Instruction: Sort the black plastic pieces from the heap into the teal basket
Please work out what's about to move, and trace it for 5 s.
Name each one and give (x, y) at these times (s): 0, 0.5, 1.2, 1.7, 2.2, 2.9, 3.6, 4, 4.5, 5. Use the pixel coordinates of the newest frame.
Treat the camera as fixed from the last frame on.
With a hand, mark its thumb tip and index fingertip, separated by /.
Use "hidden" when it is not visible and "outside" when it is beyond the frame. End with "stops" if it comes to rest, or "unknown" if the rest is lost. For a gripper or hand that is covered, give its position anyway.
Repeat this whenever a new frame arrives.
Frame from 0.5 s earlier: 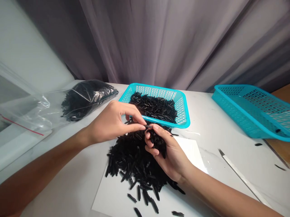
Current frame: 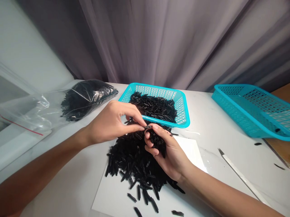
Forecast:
left hand: (144, 127)/(145, 127) (145, 125)/(145, 126) (142, 122)/(143, 130) (144, 117)/(147, 107) (148, 128)/(149, 131) (143, 124)/(147, 124) (144, 123)/(144, 124) (144, 121)/(143, 124) (131, 98)/(131, 93) (150, 136)/(151, 134)

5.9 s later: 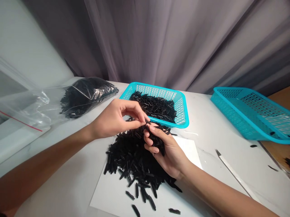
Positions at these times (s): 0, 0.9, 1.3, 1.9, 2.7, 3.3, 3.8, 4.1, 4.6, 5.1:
small black plastic piece: (148, 122) (148, 125) (147, 123) (146, 125) (145, 127) hidden hidden hidden hidden hidden
left hand: (144, 122)/(143, 123) (146, 124)/(144, 122) (143, 121)/(144, 122) (140, 122)/(143, 123) (142, 126)/(142, 126) (148, 132)/(151, 129) (145, 128)/(146, 128) (142, 123)/(143, 125) (140, 127)/(140, 127) (149, 131)/(149, 123)

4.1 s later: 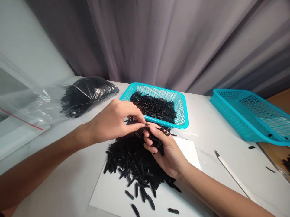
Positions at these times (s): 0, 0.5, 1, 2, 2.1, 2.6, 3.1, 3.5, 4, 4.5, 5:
left hand: (143, 123)/(143, 125) (141, 127)/(141, 126) (149, 131)/(149, 124) (145, 123)/(142, 114) (144, 123)/(144, 116) (143, 124)/(145, 117) (142, 125)/(146, 121) (145, 124)/(146, 120) (145, 123)/(145, 121) (146, 123)/(146, 121) (151, 134)/(149, 130)
right hand: (149, 126)/(145, 126) (149, 126)/(148, 129) (152, 123)/(146, 127) (147, 126)/(146, 130) (147, 126)/(146, 130) (147, 128)/(147, 128) (146, 129)/(148, 130) (148, 127)/(149, 133) (149, 126)/(146, 131) (149, 124)/(147, 131) (153, 121)/(147, 130)

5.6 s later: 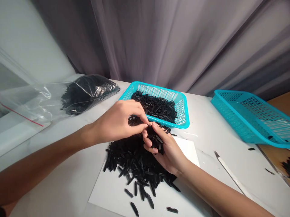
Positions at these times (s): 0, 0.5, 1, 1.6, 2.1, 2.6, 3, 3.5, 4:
small black plastic piece: hidden (148, 125) (148, 122) (151, 118) (152, 114) (153, 116) (154, 119) (155, 119) hidden
left hand: (146, 124)/(148, 125) (145, 124)/(147, 124) (146, 121)/(147, 121) (149, 117)/(149, 114) (149, 112)/(146, 111) (151, 117)/(148, 116) (151, 118)/(149, 118) (151, 116)/(149, 115) (150, 138)/(150, 132)

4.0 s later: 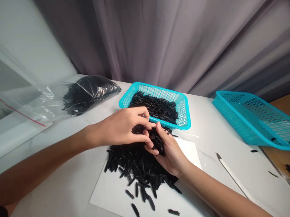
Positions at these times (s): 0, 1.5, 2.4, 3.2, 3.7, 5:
small black plastic piece: hidden (147, 126) (149, 121) (153, 116) (154, 116) hidden
left hand: (152, 139)/(151, 133) (142, 124)/(147, 125) (145, 118)/(145, 118) (147, 116)/(146, 115) (148, 115)/(146, 117) (150, 125)/(154, 127)
right hand: (155, 121)/(147, 129) (150, 126)/(148, 126) (151, 125)/(151, 128) (151, 125)/(150, 128) (151, 126)/(150, 128) (153, 122)/(148, 128)

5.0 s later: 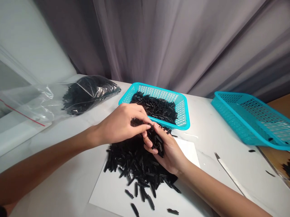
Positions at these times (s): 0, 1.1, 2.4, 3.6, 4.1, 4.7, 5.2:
small black plastic piece: hidden (150, 123) (155, 115) (157, 112) (155, 115) (155, 116) (154, 118)
left hand: (150, 125)/(153, 127) (148, 123)/(148, 120) (151, 114)/(151, 114) (151, 111)/(151, 112) (148, 111)/(146, 119) (149, 112)/(145, 121) (146, 115)/(144, 127)

